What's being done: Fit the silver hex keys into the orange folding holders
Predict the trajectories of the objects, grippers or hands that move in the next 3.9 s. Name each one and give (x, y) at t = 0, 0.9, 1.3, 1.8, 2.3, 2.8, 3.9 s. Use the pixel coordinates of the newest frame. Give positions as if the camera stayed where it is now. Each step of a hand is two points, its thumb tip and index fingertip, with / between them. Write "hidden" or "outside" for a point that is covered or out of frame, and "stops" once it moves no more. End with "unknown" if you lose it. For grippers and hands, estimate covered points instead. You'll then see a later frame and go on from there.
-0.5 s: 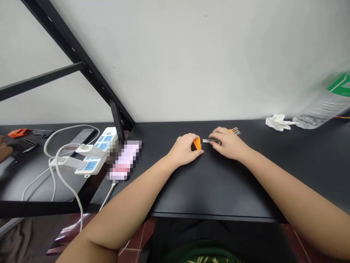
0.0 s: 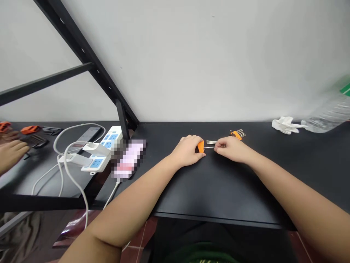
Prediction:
right hand: (218, 150)/(218, 153) (217, 147)/(215, 148) (220, 149)/(217, 149) (210, 151)/(209, 153) (221, 153)/(223, 156) (219, 152)/(217, 149) (212, 151)/(213, 154)

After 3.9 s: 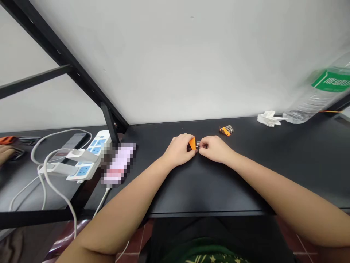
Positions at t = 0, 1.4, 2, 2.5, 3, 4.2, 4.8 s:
right hand: (202, 149)/(204, 152) (208, 147)/(203, 144) (208, 146)/(203, 143) (206, 145)/(202, 141) (202, 150)/(203, 153) (207, 147)/(199, 143) (206, 147)/(198, 141)

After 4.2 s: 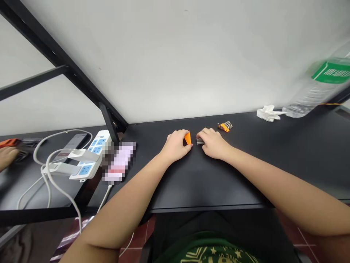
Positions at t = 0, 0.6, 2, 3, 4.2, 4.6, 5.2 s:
largest silver hex key: hidden (200, 139) (197, 132) (194, 133) (193, 134) (195, 134) (199, 133)
large silver hex key: hidden hidden (203, 140) (206, 140) (198, 134) (197, 138) (199, 136)
left hand: (191, 145)/(190, 135) (191, 145)/(190, 136) (193, 145)/(192, 134) (195, 145)/(195, 129) (195, 146)/(195, 131) (197, 149)/(200, 134) (198, 148)/(200, 130)
right hand: (206, 144)/(198, 140) (205, 144)/(197, 138) (208, 130)/(202, 133) (214, 141)/(213, 142) (206, 134)/(200, 136) (204, 140)/(199, 141) (214, 142)/(214, 144)

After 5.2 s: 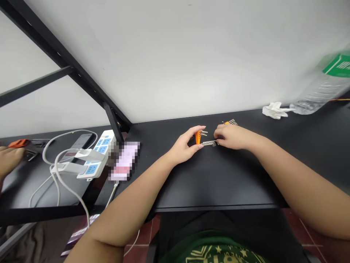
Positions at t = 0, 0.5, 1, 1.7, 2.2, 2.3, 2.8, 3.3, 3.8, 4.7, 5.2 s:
orange hex key holder: (198, 137) (198, 138) (191, 131) (195, 134) (196, 135) (196, 135) (199, 137) stops
largest silver hex key: (204, 131) (204, 130) (194, 122) (198, 127) (200, 127) (200, 128) (200, 128) (201, 128) (196, 125) (198, 129) (201, 131)
large silver hex key: (204, 134) (200, 130) (196, 124) (200, 128) (202, 129) (201, 129) (201, 130) (202, 131) (197, 128) (199, 131) (201, 134)
medium-large silver hex key: (209, 142) (215, 139) (205, 124) (205, 128) (206, 129) (205, 129) (204, 132) (202, 133) (201, 133) (199, 133) (202, 135)
medium silver hex key: (209, 143) (209, 143) (209, 143) (209, 143) (209, 143) (209, 143) (209, 143) (209, 143) (210, 145) (203, 135) (202, 137)
left hand: (203, 146)/(205, 128) (204, 145)/(205, 133) (200, 139)/(192, 119) (202, 141)/(197, 123) (203, 143)/(199, 124) (203, 143)/(198, 124) (204, 146)/(203, 127) (204, 143)/(201, 124) (200, 139)/(201, 136) (200, 143)/(198, 125) (203, 146)/(201, 127)
right hand: (219, 141)/(219, 142) (222, 141)/(221, 141) (219, 128)/(207, 130) (215, 133)/(203, 134) (215, 133)/(203, 136) (217, 132)/(205, 135) (213, 135)/(204, 138) (210, 134)/(207, 137) (219, 144)/(219, 146) (213, 133)/(207, 137) (210, 140)/(209, 142)

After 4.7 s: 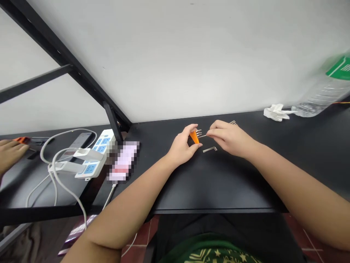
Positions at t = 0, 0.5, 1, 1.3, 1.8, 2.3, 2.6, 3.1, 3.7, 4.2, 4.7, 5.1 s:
medium-small silver hex key: (209, 148) (209, 148) (209, 148) (210, 149) (204, 141) (203, 138) (203, 137) (202, 139) (202, 140) (203, 140) hidden hidden
left hand: (200, 144)/(198, 126) (202, 147)/(201, 128) (201, 146)/(203, 142) (201, 145)/(206, 132) (198, 143)/(200, 127) (199, 144)/(199, 127) (199, 144)/(198, 127) (199, 145)/(198, 127) (203, 148)/(203, 128) (203, 147)/(201, 127) (201, 144)/(201, 137) (201, 143)/(202, 138)
right hand: (213, 135)/(207, 138) (210, 142)/(208, 144) (217, 146)/(218, 150) (219, 149)/(219, 150) (214, 140)/(213, 141) (212, 135)/(209, 139) (213, 134)/(208, 138) (211, 138)/(206, 142) (205, 143)/(201, 149) (209, 139)/(208, 142) (218, 147)/(217, 150) (221, 150)/(221, 152)

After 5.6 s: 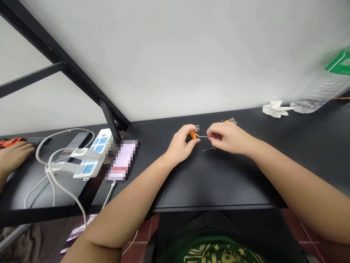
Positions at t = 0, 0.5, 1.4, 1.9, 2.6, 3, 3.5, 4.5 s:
smallest silver hex key: (208, 149) (208, 149) (208, 149) (208, 149) (208, 149) (208, 149) (210, 150) (204, 140)
left hand: (198, 139)/(198, 132) (199, 143)/(198, 126) (200, 146)/(202, 127) (200, 145)/(200, 126) (200, 145)/(200, 127) (199, 143)/(202, 131) (200, 142)/(201, 139) (200, 144)/(200, 128)
right hand: (213, 139)/(212, 142) (212, 137)/(211, 141) (205, 141)/(202, 146) (204, 139)/(201, 143) (203, 141)/(204, 145) (213, 143)/(213, 145) (215, 149)/(216, 150) (210, 139)/(209, 144)

